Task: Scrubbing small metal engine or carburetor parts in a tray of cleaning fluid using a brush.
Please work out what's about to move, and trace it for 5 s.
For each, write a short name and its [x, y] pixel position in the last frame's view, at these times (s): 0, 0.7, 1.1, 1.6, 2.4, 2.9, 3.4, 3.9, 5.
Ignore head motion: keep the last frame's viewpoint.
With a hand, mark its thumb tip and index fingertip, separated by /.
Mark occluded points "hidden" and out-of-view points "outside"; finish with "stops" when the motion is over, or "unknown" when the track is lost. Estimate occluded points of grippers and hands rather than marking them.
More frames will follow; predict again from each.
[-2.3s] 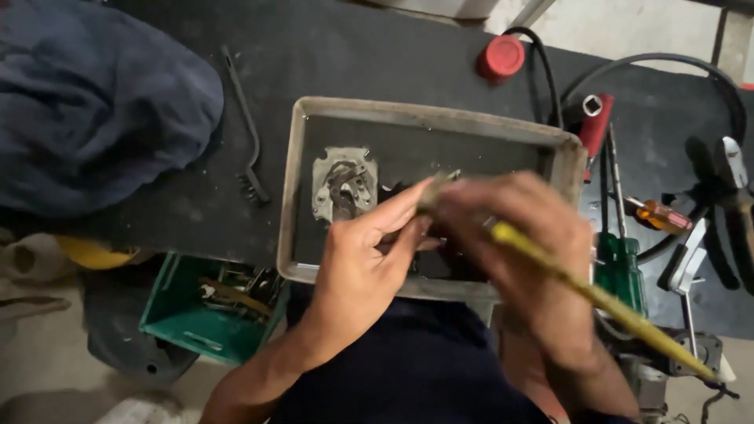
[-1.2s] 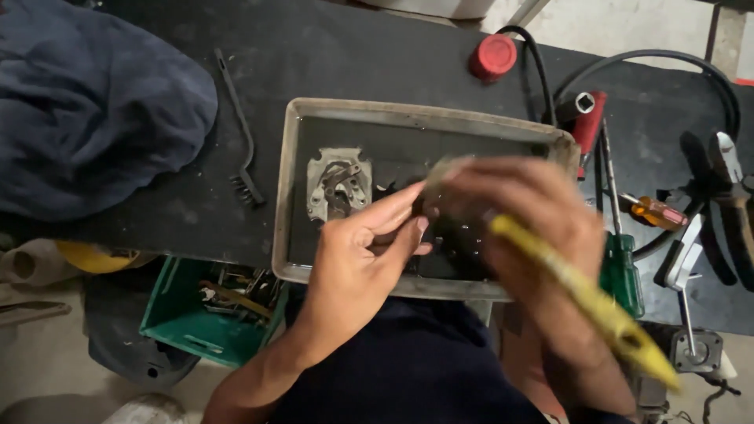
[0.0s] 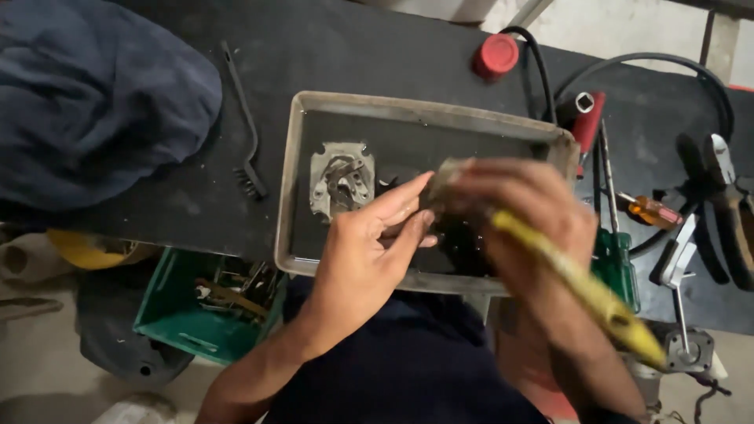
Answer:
yellow-handled paintbrush: [549, 258] [591, 222] [599, 225] stops
small curved metal strip: [426, 198] [431, 192] [429, 188] [424, 181] stops
left hand: [431, 221]/[429, 172] [433, 219]/[431, 174] [427, 210]/[431, 171] [415, 198]/[427, 162] stops
right hand: [462, 195]/[453, 190] [476, 203]/[471, 174] [486, 199]/[483, 181] [483, 204]/[479, 185] stops

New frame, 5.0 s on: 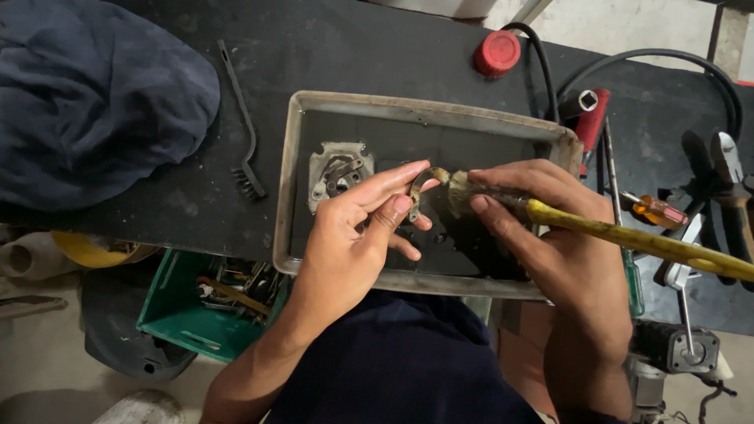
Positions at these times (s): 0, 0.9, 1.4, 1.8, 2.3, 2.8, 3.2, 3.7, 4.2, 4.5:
yellow-handled paintbrush: [595, 228] [593, 232] [563, 230] [583, 218] [616, 238] [557, 261] [566, 241] [553, 257] [580, 244] [578, 218]
small curved metal strip: [419, 181] [419, 176] [423, 175] [443, 175] [431, 172] [427, 191] [424, 189] [421, 187] [423, 186] [435, 188]
left hand: [408, 197]/[424, 164] [407, 195]/[421, 160] [406, 191]/[422, 159] [415, 200]/[431, 165] [418, 206]/[426, 177] [417, 206]/[429, 177] [411, 210]/[428, 183] [406, 196]/[422, 180] [400, 185]/[424, 176] [410, 199]/[421, 163]
right hand: [475, 201]/[471, 182] [474, 203]/[472, 185] [464, 207]/[458, 178] [466, 203]/[464, 198] [514, 190]/[526, 158] [450, 206]/[458, 180] [452, 193]/[455, 174] [443, 197]/[449, 175] [465, 201]/[462, 172] [447, 208]/[445, 202]

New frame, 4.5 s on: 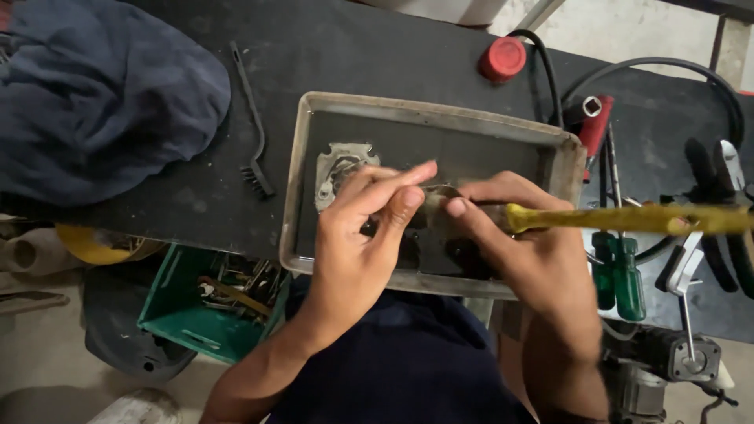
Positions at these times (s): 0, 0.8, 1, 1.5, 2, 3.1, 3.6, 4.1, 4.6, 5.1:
yellow-handled paintbrush: [581, 219] [610, 242] [588, 270] [569, 269] [568, 263] [551, 266] [544, 267] [575, 259] [550, 292] [547, 284]
small curved metal strip: [441, 187] [418, 174] [428, 178] [438, 177] [441, 190] [438, 182] stops
left hand: [417, 196]/[428, 162] [422, 198]/[440, 194] [433, 207]/[442, 172] [435, 207]/[434, 230] [431, 222]/[443, 200] [427, 214]/[438, 187] [423, 222]/[440, 217] [425, 219]/[450, 178] [416, 223]/[441, 186] [418, 221]/[441, 177]
right hand: [453, 207]/[451, 201] [502, 203]/[502, 189] [479, 223]/[494, 180] [465, 219]/[468, 201] [461, 218]/[465, 199] [453, 218]/[450, 204] [447, 218]/[444, 207] [462, 215]/[460, 202] [441, 247]/[441, 219] [442, 236]/[438, 212]

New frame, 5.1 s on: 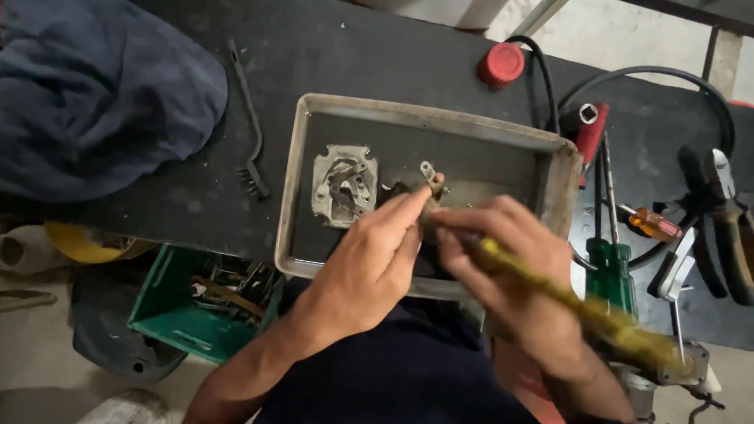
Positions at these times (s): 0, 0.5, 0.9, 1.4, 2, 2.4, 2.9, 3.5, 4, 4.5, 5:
yellow-handled paintbrush: [544, 289] [534, 285] [567, 256] [563, 287] [556, 302] [561, 295] [556, 307] [558, 289] [543, 280] [550, 279] [562, 274]
small curved metal strip: [435, 186] [429, 180] [438, 200] [437, 186] [447, 197] stops
left hand: [416, 224]/[439, 180] [417, 218]/[429, 177] [435, 229]/[455, 215] [421, 220]/[443, 170] [430, 230]/[448, 197] [430, 230]/[450, 200] [426, 235]/[445, 198] [437, 241]/[455, 199] [433, 240]/[450, 194] [434, 243]/[452, 194] [435, 242]/[458, 198]
right hand: [440, 239]/[436, 215] [436, 233]/[431, 211] [469, 192]/[466, 181] [475, 224]/[483, 194] [447, 252]/[455, 226] [459, 231]/[462, 211] [450, 260]/[449, 235] [464, 229]/[468, 199] [462, 231]/[461, 213] [461, 228]/[466, 208] [464, 214]/[469, 197]

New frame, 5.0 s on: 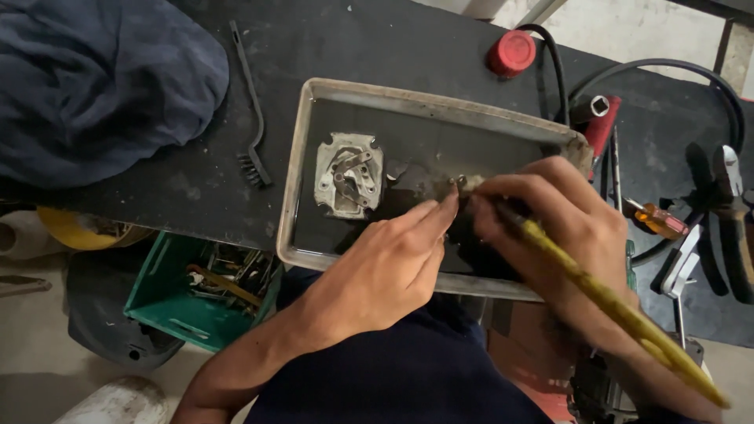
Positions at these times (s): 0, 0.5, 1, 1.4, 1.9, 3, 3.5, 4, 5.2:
yellow-handled paintbrush: [575, 272] [565, 271] [554, 273] [552, 281] [567, 268] [565, 262] [560, 262] [562, 258] [578, 258]
right hand: [475, 209]/[481, 191] [473, 221]/[479, 197] [469, 227]/[479, 223] [468, 227]/[480, 221] [472, 220]/[490, 215] [466, 219]/[485, 212] [464, 224]/[479, 214] [463, 215]/[473, 208] [466, 206]/[481, 202]

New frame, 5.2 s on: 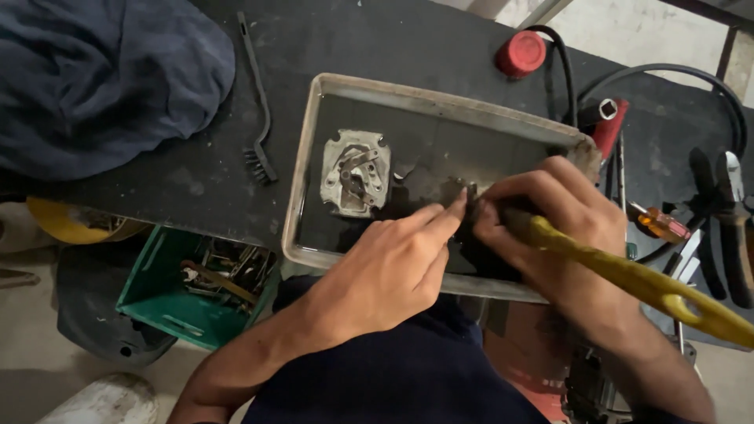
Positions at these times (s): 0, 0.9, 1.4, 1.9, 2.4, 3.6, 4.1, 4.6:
yellow-handled paintbrush: [591, 259] [584, 260] [597, 263] [601, 260] [630, 257] [602, 285] [592, 285] [573, 302]
left hand: [444, 241]/[471, 194] [447, 240]/[472, 192] [446, 246]/[473, 205] [445, 253]/[476, 208] [449, 229]/[466, 192] [441, 228]/[470, 148] [444, 234]/[478, 162] [445, 229]/[474, 157]
right hand: [478, 204]/[493, 201] [475, 211]/[491, 203] [481, 207]/[496, 203] [485, 203]/[500, 202] [506, 209]/[521, 201] [494, 248]/[512, 211] [488, 240]/[511, 204] [469, 262]/[487, 233]

